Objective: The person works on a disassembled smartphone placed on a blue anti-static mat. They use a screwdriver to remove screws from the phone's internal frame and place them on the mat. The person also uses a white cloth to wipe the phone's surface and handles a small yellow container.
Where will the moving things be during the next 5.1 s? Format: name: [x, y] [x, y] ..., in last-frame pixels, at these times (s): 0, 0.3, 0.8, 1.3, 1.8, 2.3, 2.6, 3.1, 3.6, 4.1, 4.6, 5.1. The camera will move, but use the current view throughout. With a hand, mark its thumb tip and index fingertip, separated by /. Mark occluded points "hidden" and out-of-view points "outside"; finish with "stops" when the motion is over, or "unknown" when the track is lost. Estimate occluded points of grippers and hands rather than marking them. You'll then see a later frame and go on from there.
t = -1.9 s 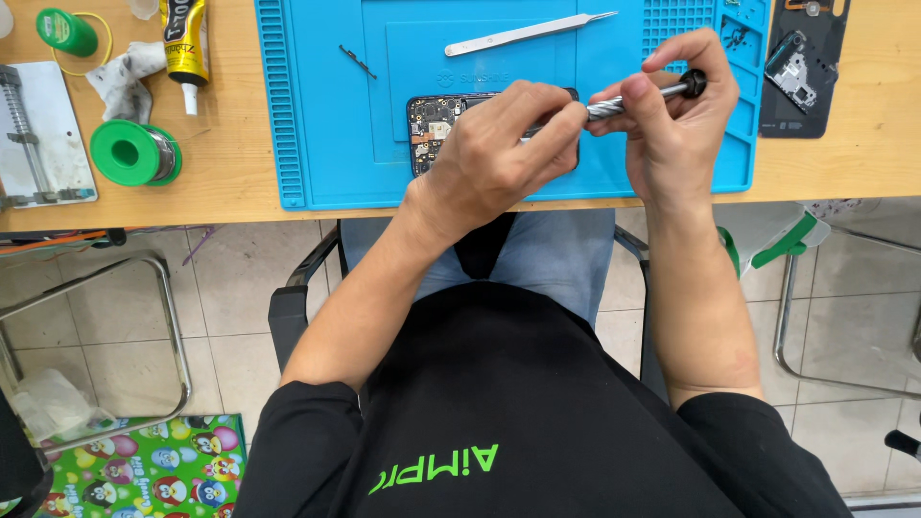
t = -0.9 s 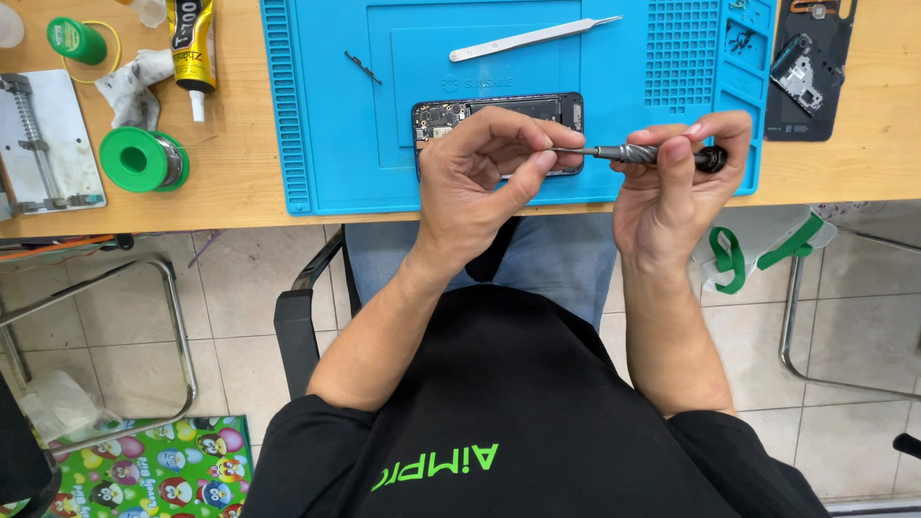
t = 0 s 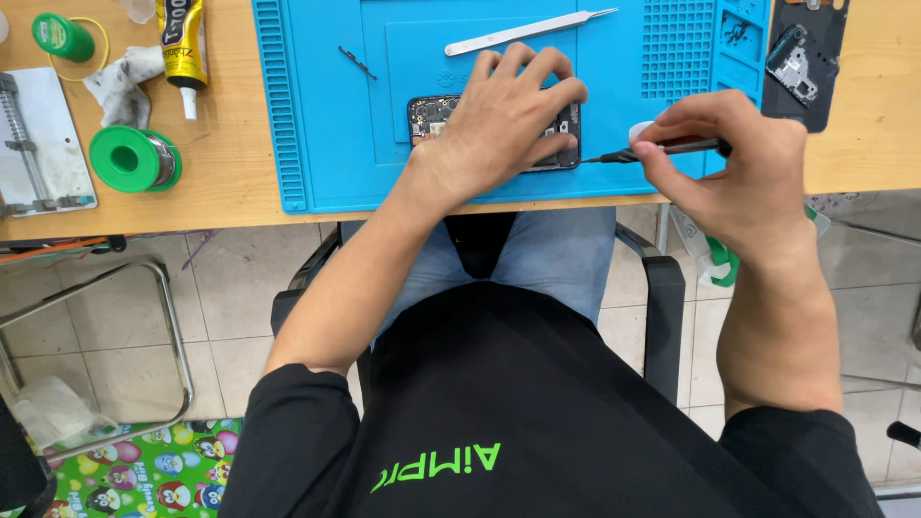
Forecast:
silver precision screwdriver with black cap: [655, 151] [647, 147] [610, 156] [632, 140] [617, 138] [611, 140] [609, 146] [718, 33] [676, 23] [636, 14] stops
left hand: [570, 137]/[572, 99] [574, 146]/[590, 76] [585, 129]/[588, 78] [573, 141]/[584, 81] [574, 140]/[579, 76] [576, 136]/[583, 80] [575, 132]/[580, 81] [570, 126]/[575, 54] [481, 194]/[469, 83] [477, 184]/[482, 123] [478, 189]/[461, 89] [430, 128]/[420, 82]
right hand: [634, 143]/[663, 119] [622, 141]/[645, 121] [605, 170]/[580, 156] [597, 156]/[614, 126] [594, 165]/[596, 123] [595, 166]/[579, 135] [587, 164]/[582, 133] [758, 29]/[722, 26] [629, 2]/[649, 9] [584, 105]/[571, 97] [567, 97]/[564, 81] [770, 104]/[753, 99]

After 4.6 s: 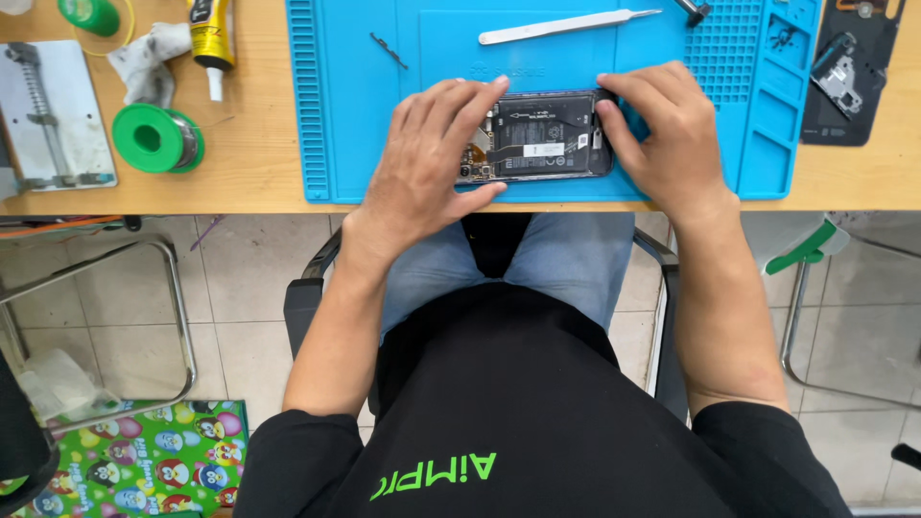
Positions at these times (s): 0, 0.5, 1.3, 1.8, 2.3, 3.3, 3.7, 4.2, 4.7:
silver precision screwdriver with black cap: [685, 6] [685, 6] outside [854, 41] [831, 30] [845, 33] [823, 14] outside [849, 22]
left hand: [504, 189]/[498, 85] [463, 124]/[457, 76] [464, 114]/[455, 77] [467, 108]/[461, 74] [551, 102]/[556, 47] outside outside outside outside
right hand: [603, 98]/[601, 82] [815, 115]/[797, 109] [832, 8]/outside [835, 58]/[836, 43] [806, 46]/[800, 27] [833, 50]/[829, 36] [811, 33]/[808, 17] outside [836, 44]/[832, 30]

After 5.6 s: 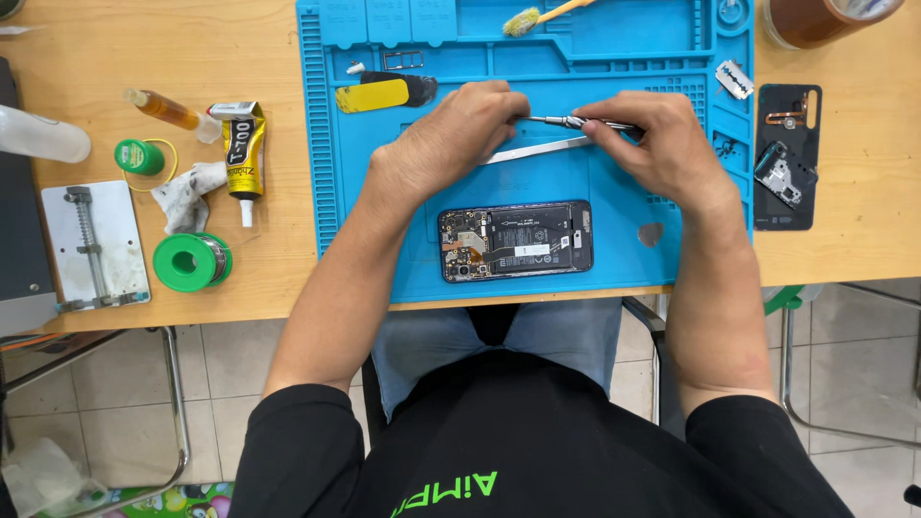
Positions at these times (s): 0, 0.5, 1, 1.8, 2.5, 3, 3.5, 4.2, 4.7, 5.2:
silver precision screwdriver with black cap: [578, 122] [632, 101] [690, 92] [715, 77] [643, 217] [648, 220] [661, 187] [638, 180] [617, 178] [625, 173]
left hand: [513, 128]/[522, 119] [492, 128]/[505, 125] [501, 126]/[501, 124] [505, 75]/[490, 81] [569, 208]/[575, 204] [575, 216]/[578, 213] [588, 244]/[587, 206] [581, 237]/[575, 203] [574, 251]/[585, 215] [582, 270]/[584, 214]
right hand: [584, 125]/[575, 115] [647, 115]/[642, 93] [723, 73]/[720, 78] [728, 68]/[777, 64] [666, 223]/[685, 223] [673, 226]/[697, 225] [645, 186]/[667, 178] [617, 195]/[610, 170] [608, 192]/[606, 162] [605, 179]/[620, 159]

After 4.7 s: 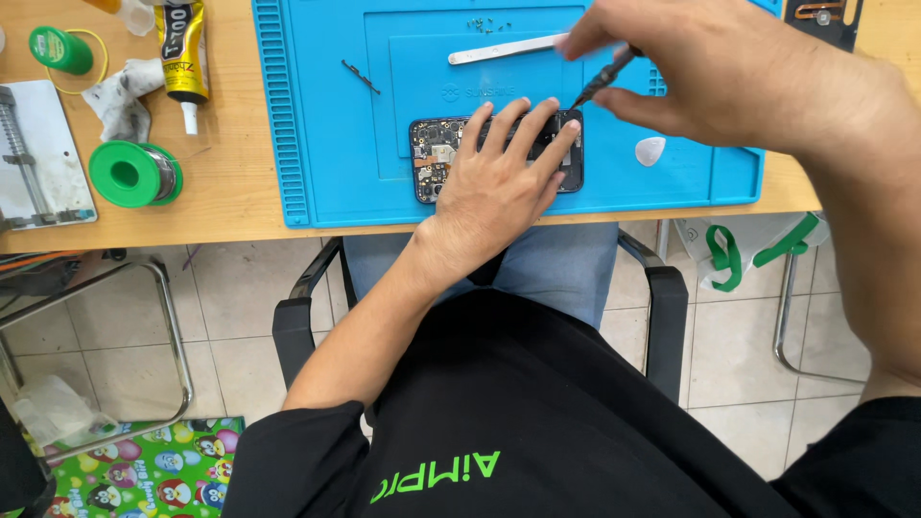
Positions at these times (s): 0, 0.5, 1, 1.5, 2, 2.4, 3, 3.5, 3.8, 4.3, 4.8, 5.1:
silver precision screwdriver with black cap: [609, 72] [618, 66] [614, 67] [612, 67] [620, 54] [618, 62] [731, 84] [738, 93] [723, 132] [668, 169] [676, 172] [723, 177]
left hand: [558, 167]/[572, 122] [567, 190]/[570, 121] [568, 189]/[569, 123] [568, 190]/[569, 121] [567, 190]/[570, 123] [563, 189]/[571, 122] [581, 155]/[586, 72] outside [574, 45]/[552, 71] [598, 140]/[604, 130] [603, 148]/[613, 143] [616, 167]/[619, 164]
right hand: [597, 90]/[596, 51] [595, 75]/[613, 48] [592, 73]/[615, 48] [589, 76]/[620, 40] [597, 90]/[612, 33] [598, 86]/[608, 43] [755, 67]/[786, 69] [768, 85]/[789, 92] [756, 132]/[773, 134] [706, 170]/[715, 167] [700, 177]/[724, 176] [750, 158]/[779, 174]

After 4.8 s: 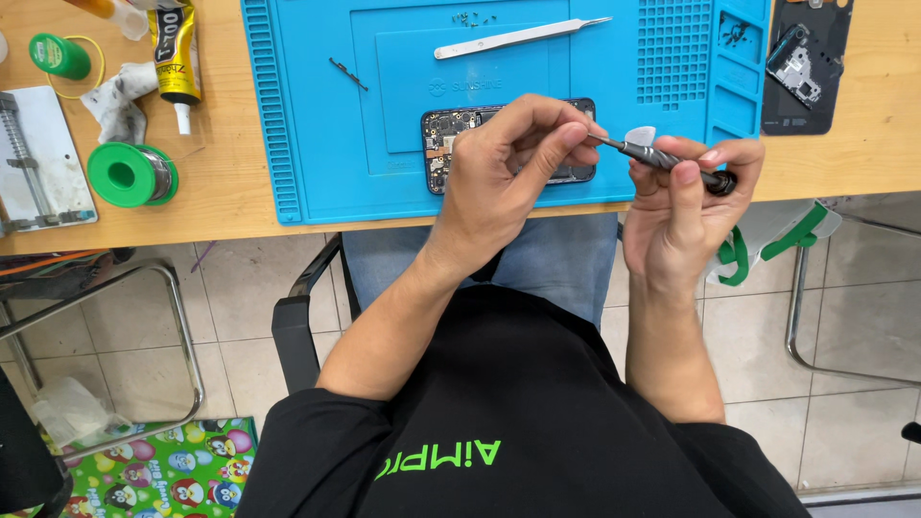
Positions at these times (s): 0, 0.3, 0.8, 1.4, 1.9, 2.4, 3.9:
silver precision screwdriver with black cap: [662, 160] [708, 163] [670, 160] [643, 170] [653, 165] stops
left hand: [578, 134]/[591, 129] [597, 155]/[601, 152] [588, 195]/[592, 170] [586, 194]/[593, 170] [585, 199]/[594, 169] [591, 166]/[589, 168] [587, 176]/[592, 160]
right hand: [686, 164]/[711, 162] [733, 142]/[765, 158] [649, 148]/[682, 151] [634, 185]/[631, 165] [643, 174]/[643, 153] [646, 174]/[643, 159] [644, 163]/[644, 148]

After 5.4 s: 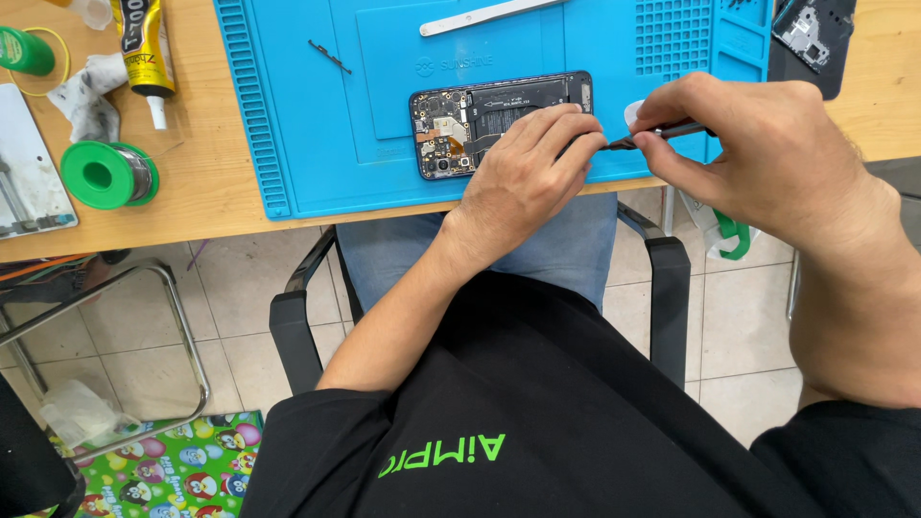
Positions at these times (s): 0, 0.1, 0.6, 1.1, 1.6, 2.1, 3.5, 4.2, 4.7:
silver precision screwdriver with black cap: [659, 134] [659, 134] [653, 141] [651, 140] [658, 139] [659, 138] [661, 124] [658, 126] [697, 93]
right hand: [646, 135]/[646, 119] [645, 134]/[645, 120] [639, 135]/[649, 130] [633, 154]/[640, 131] [643, 137]/[646, 125] [631, 142]/[653, 129] [629, 146]/[661, 108] [627, 148]/[652, 120] [679, 96]/[732, 70]

